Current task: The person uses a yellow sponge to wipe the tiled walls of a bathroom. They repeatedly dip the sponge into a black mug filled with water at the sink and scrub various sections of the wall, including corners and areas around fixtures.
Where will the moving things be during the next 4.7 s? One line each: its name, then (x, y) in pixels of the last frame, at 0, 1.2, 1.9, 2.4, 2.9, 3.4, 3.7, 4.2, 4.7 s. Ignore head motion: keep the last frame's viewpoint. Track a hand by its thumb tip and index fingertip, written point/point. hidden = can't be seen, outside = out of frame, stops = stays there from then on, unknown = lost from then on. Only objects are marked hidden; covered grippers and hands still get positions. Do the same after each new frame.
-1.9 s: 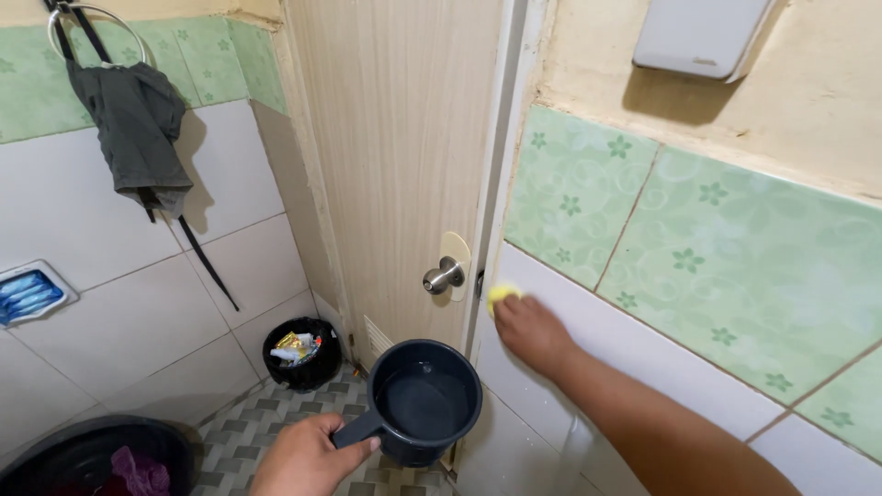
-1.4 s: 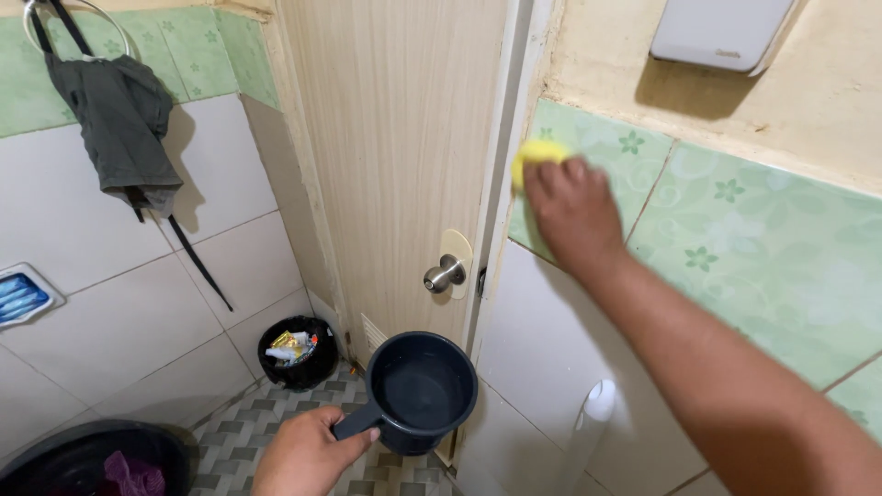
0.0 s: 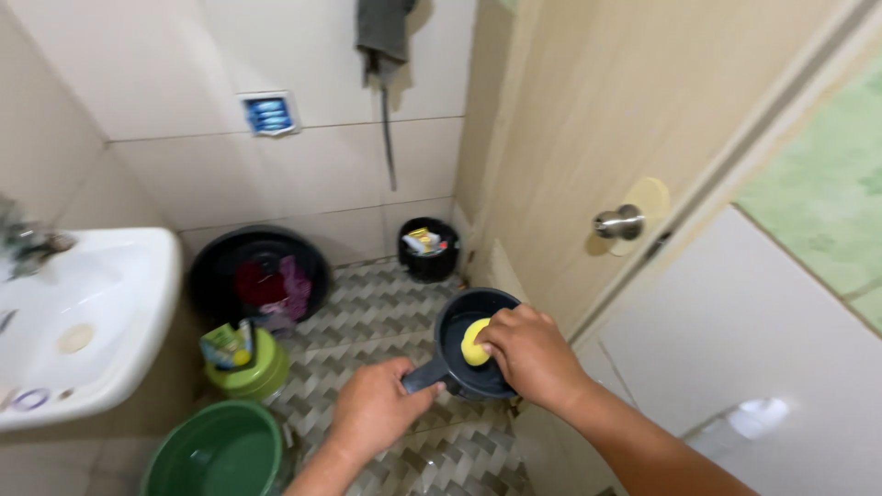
round yellow sponge: (480, 342) (207, 341) (166, 269) (68, 266) outside (7, 200) (20, 176) (15, 155) outside
black long-handled mug: (478, 342) (270, 334) (209, 271) (119, 275) (59, 303) (32, 327) (29, 354) (19, 379) (19, 379)
left hand: (437, 389)/(411, 396) (146, 385)/(126, 401) (139, 273)/(126, 296) (48, 268)/(42, 296) outside outside outside (0, 170)/outside outside
right hand: (490, 345)/(485, 341) (219, 349)/(202, 327) (181, 269)/(158, 264) (83, 263)/(53, 262) outside outside (7, 146)/outside (4, 124)/outside outside

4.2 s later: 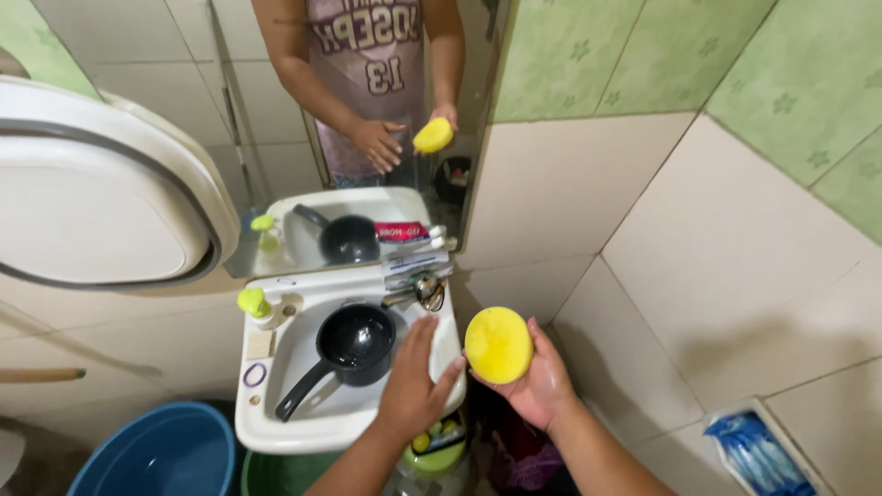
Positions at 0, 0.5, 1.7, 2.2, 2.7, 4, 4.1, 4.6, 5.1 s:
round yellow sponge: (498, 344) (558, 285) (703, 98) (674, 25) (687, 14) (679, 131) (689, 105) (740, 49) (753, 29)
left hand: (456, 360)/(428, 318) (578, 287)/(541, 243) (717, 136)/(727, 63) (700, 80)/(711, 22) (681, 60)/(723, 18) (675, 158)/(690, 148) (681, 134)/(702, 122) (714, 93)/(736, 83) (732, 74)/(752, 57)
right hand: (534, 320)/(489, 321) (586, 290)/(537, 274) (751, 79)/(697, 81) (768, 12)/(788, 7) (769, 17)/(792, 11) (754, 51)/(785, 37) (756, 50)/(786, 35) (763, 53)/(789, 40) (730, 72)/(765, 27)

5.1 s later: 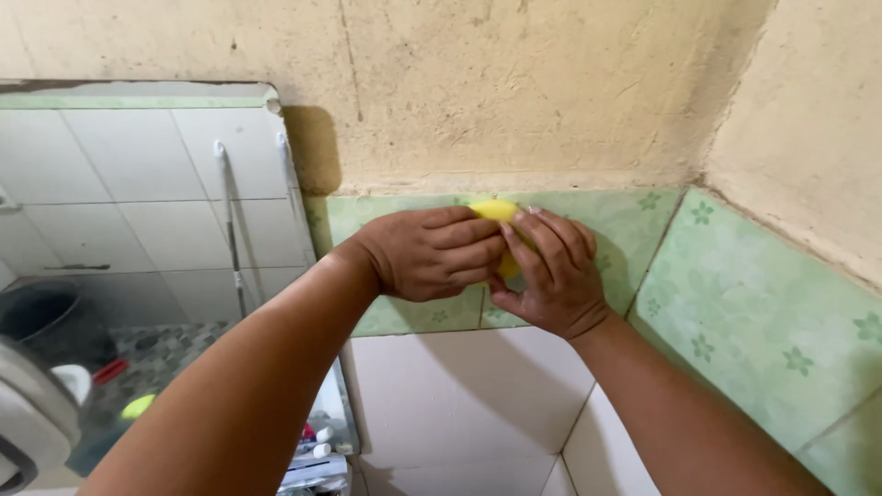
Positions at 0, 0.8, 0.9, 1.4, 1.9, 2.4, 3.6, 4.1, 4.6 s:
round yellow sponge: (496, 231) (527, 241) (534, 189) (543, 265) (584, 306) (635, 325) (624, 273) (634, 242) (612, 234)
left hand: (477, 278)/(495, 263) (444, 227)/(441, 182) (446, 226)/(440, 182) (451, 223)/(445, 180) (442, 226)/(436, 184) (512, 230)/(527, 175) (531, 228)/(534, 170) stops
right hand: (492, 269)/(501, 233) (526, 262)/(545, 233) (530, 221)/(544, 188) (550, 283)/(534, 271) (596, 331)/(581, 308) (646, 361)/(634, 329) (629, 311)/(627, 302) (626, 280)/(618, 254) (609, 262)/(605, 248)

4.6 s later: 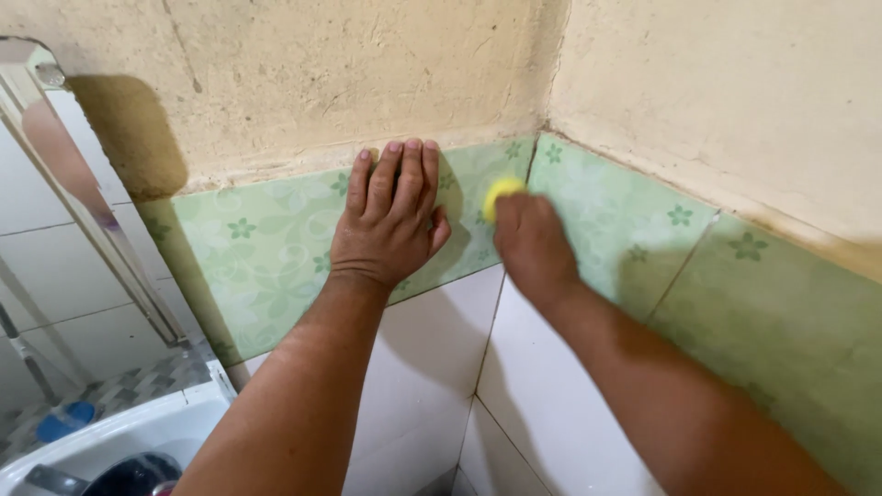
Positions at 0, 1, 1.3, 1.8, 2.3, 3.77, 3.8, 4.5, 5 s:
round yellow sponge: (506, 200) (505, 162) (515, 155) (503, 146) (504, 165) (629, 389) (631, 388) (717, 282) (668, 321)
left hand: (435, 205)/(429, 146) (435, 210)/(427, 150) (431, 205)/(428, 148) (431, 208)/(428, 151) (436, 218)/(429, 160) (461, 307)/(444, 212) (491, 332)/(474, 234) (344, 317)/(392, 228) (342, 304)/(377, 224)
right hand: (508, 226)/(503, 214) (503, 192)/(505, 161) (502, 180)/(518, 149) (501, 175)/(510, 142) (498, 197)/(507, 163) (642, 410)/(631, 383) (642, 422)/(629, 395) (722, 348)/(699, 302) (679, 373)/(664, 332)

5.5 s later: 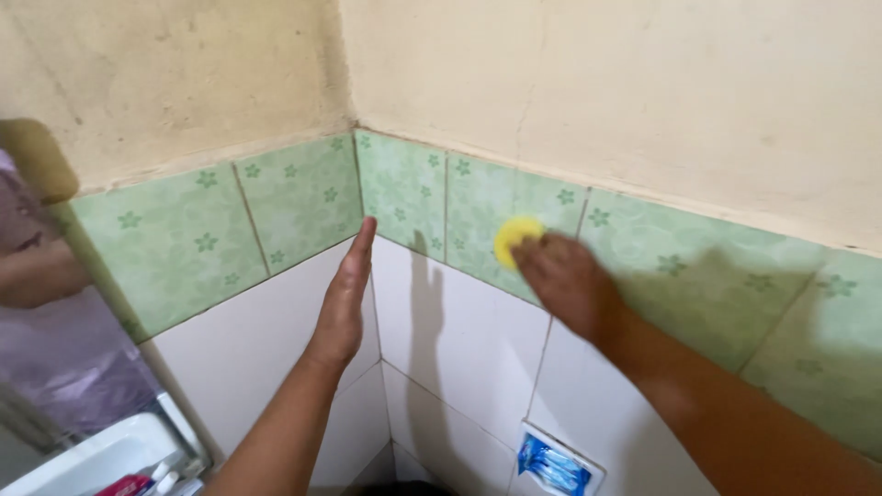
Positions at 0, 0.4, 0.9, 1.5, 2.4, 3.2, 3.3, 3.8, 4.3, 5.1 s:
round yellow sponge: (520, 242) (543, 281) (580, 337) (629, 388) (868, 296) (721, 321) (654, 386) (685, 302) (579, 391) (540, 304)
left hand: (363, 259)/(370, 220) (258, 270)/(362, 229) (281, 306)/(394, 265) (366, 374)/(459, 336) (472, 367)/(553, 340) (450, 395)/(526, 369) (434, 394)/(508, 367) (440, 400)/(509, 375) (396, 426)/(463, 399) (355, 454)/(420, 412)
right hand: (542, 277)/(514, 250) (564, 311)/(541, 281) (598, 364)/(581, 336) (642, 412)/(629, 393) outside/(860, 311) (725, 345)/(716, 331) (668, 413)/(655, 396) (686, 332)/(676, 311) (596, 409)/(582, 393) (555, 326)/(541, 313)

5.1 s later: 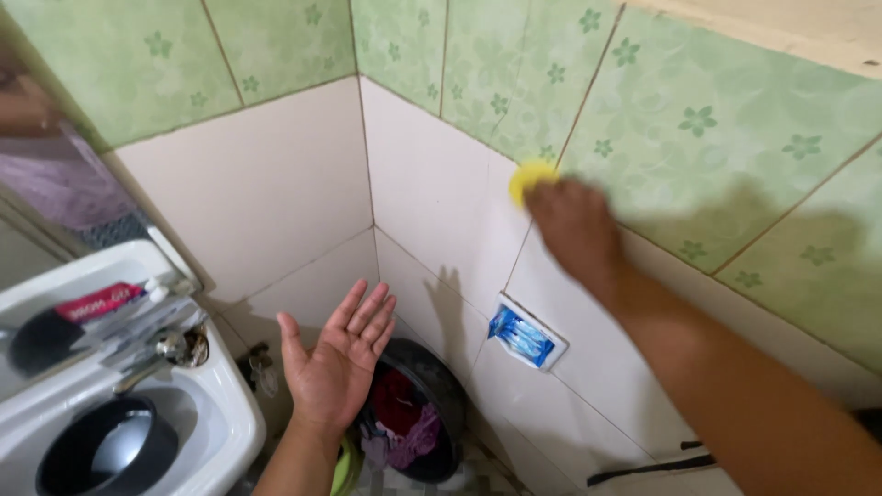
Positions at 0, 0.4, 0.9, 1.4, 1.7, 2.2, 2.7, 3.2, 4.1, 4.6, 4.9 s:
round yellow sponge: (535, 186) (495, 277) (504, 128) (479, 238) (461, 189) (473, 157) (485, 237) (474, 262) (434, 139) (459, 282) (434, 186)
left hand: (274, 317)/(365, 286) (248, 328)/(346, 295) (245, 300)/(333, 281) (249, 270)/(334, 258) (248, 265)/(333, 254) (246, 269)/(329, 256) (268, 270)/(347, 262) (286, 234)/(368, 234) (265, 290)/(338, 269) (270, 314)/(338, 288) (275, 308)/(342, 285)
right hand: (547, 216)/(533, 198) (504, 301)/(506, 297) (506, 158)/(495, 133) (492, 265)/(484, 253) (471, 215)/(463, 201) (479, 183)/(469, 163) (495, 264)/(485, 242) (479, 286)/(470, 270) (444, 166)/(430, 149) (473, 303)/(468, 296) (449, 205)/(446, 202)

